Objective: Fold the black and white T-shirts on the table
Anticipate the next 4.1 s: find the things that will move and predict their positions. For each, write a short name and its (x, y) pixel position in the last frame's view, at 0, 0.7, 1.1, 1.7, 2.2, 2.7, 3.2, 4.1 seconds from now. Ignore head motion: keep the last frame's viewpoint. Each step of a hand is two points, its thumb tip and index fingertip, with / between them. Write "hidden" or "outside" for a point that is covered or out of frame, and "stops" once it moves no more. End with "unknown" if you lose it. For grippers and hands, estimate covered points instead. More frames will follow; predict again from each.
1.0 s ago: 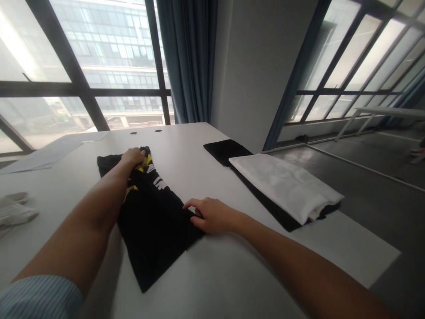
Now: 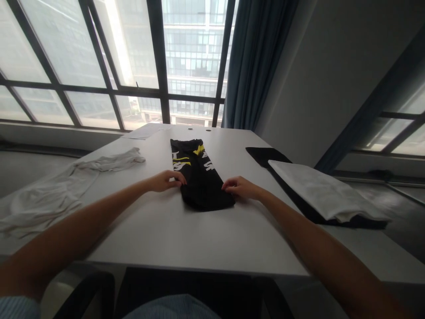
black T-shirt with white and yellow print: (198, 174) (187, 179) (186, 178) (185, 179) (188, 180) (188, 192) (189, 179) (188, 181)
left hand: (184, 185)/(184, 188) (187, 220)/(187, 207) (184, 202)/(186, 206) (186, 216)/(189, 218) (161, 200)/(168, 196) (162, 211)/(166, 211) (170, 178)/(169, 173) (166, 204)/(165, 203)
right hand: (225, 192)/(223, 192) (204, 218)/(205, 204) (207, 207)/(200, 207) (199, 218)/(193, 218) (221, 198)/(210, 198) (221, 212)/(216, 214) (213, 178)/(212, 174) (212, 192)/(207, 182)

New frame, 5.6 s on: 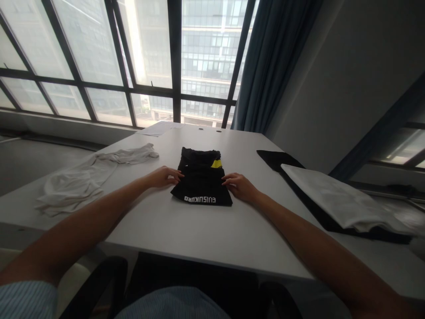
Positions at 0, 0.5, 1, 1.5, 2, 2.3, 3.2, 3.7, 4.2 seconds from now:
black T-shirt with white and yellow print: (201, 178) (206, 193) (202, 177) (202, 179) (200, 178) (201, 179) (201, 178) (204, 179) (220, 168)
left hand: (180, 184)/(180, 183) (177, 194)/(178, 194) (186, 177)/(183, 169) (185, 182)/(184, 179) (208, 181)/(207, 173) (201, 178)/(195, 170) (185, 177)/(181, 168) (183, 174)/(182, 169) (182, 178)/(180, 173)
right hand: (227, 185)/(221, 187) (232, 192)/(229, 194) (223, 178)/(223, 171) (227, 187)/(223, 182) (205, 173)/(205, 167) (207, 174)/(211, 167) (217, 173)/(223, 164) (219, 170)/(222, 162) (235, 150)/(231, 151)

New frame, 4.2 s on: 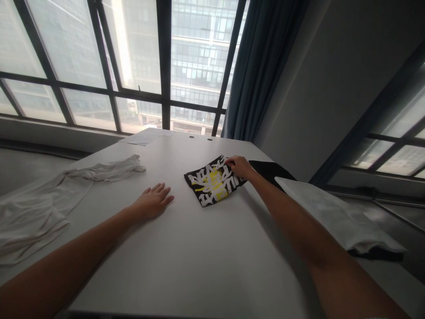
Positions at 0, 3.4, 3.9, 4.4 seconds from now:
black T-shirt with white and yellow print: (214, 182) (271, 169) stops
white T-shirt: (56, 199) (182, 188) (179, 202) (180, 205)
left hand: (172, 196)/(170, 189) (115, 163)/(112, 169) (130, 173)/(125, 176) (126, 191)/(123, 185)

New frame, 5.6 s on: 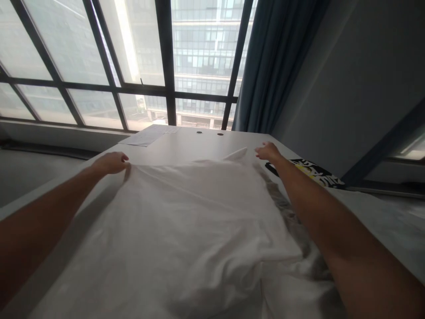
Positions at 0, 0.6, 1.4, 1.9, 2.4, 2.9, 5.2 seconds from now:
white T-shirt: (189, 230) (198, 213) (198, 192) (201, 193) (201, 199) (207, 222) (208, 205)
left hand: (135, 163)/(128, 161) (160, 178)/(160, 170) (159, 188)/(163, 179) (123, 214)/(130, 200) (104, 236)/(116, 218) (88, 234)/(100, 222) (110, 221)/(118, 204)
right hand: (250, 149)/(257, 145) (235, 172)/(238, 166) (247, 195)/(245, 187) (295, 225)/(279, 211) (288, 242)/(286, 239) (329, 272)/(326, 261) (305, 228)/(295, 211)

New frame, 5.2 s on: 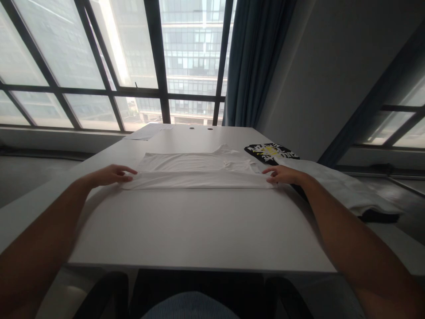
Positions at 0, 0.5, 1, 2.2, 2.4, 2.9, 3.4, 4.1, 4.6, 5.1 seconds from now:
white T-shirt: (199, 171) (200, 170) (199, 171) (198, 173) (198, 177) (192, 183) (190, 187) stops
left hand: (134, 181)/(134, 175) (140, 175)/(138, 171) (141, 173)/(137, 171) (154, 185)/(156, 172) (150, 194)/(155, 178) (146, 170)/(145, 165) (144, 169)/(143, 162) (137, 166)/(140, 165) (139, 166)/(138, 167) (138, 180)/(135, 179)
right hand: (265, 182)/(261, 175) (259, 178)/(261, 175) (257, 179)/(259, 176) (245, 189)/(241, 176) (250, 194)/(246, 182) (236, 161)/(239, 161) (225, 159)/(225, 153) (247, 174)/(244, 171) (247, 173)/(243, 168) (251, 194)/(241, 182)

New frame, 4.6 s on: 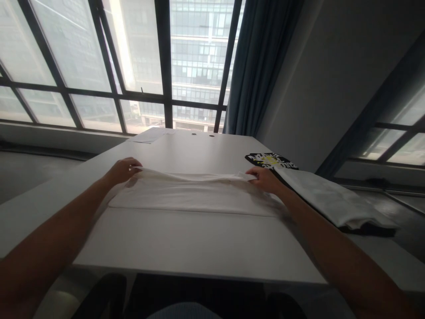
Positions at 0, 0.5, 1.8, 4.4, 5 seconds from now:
white T-shirt: (195, 192) (194, 194) (194, 181) (195, 186) (195, 187)
left hand: (142, 169)/(141, 170) (141, 183)/(138, 182) (140, 178)/(135, 171) (124, 185)/(123, 179) (141, 172)/(138, 171)
right hand: (249, 181)/(244, 176) (253, 202)/(242, 189) (253, 180)/(254, 176) (271, 195)/(269, 191) (249, 186)/(251, 181)

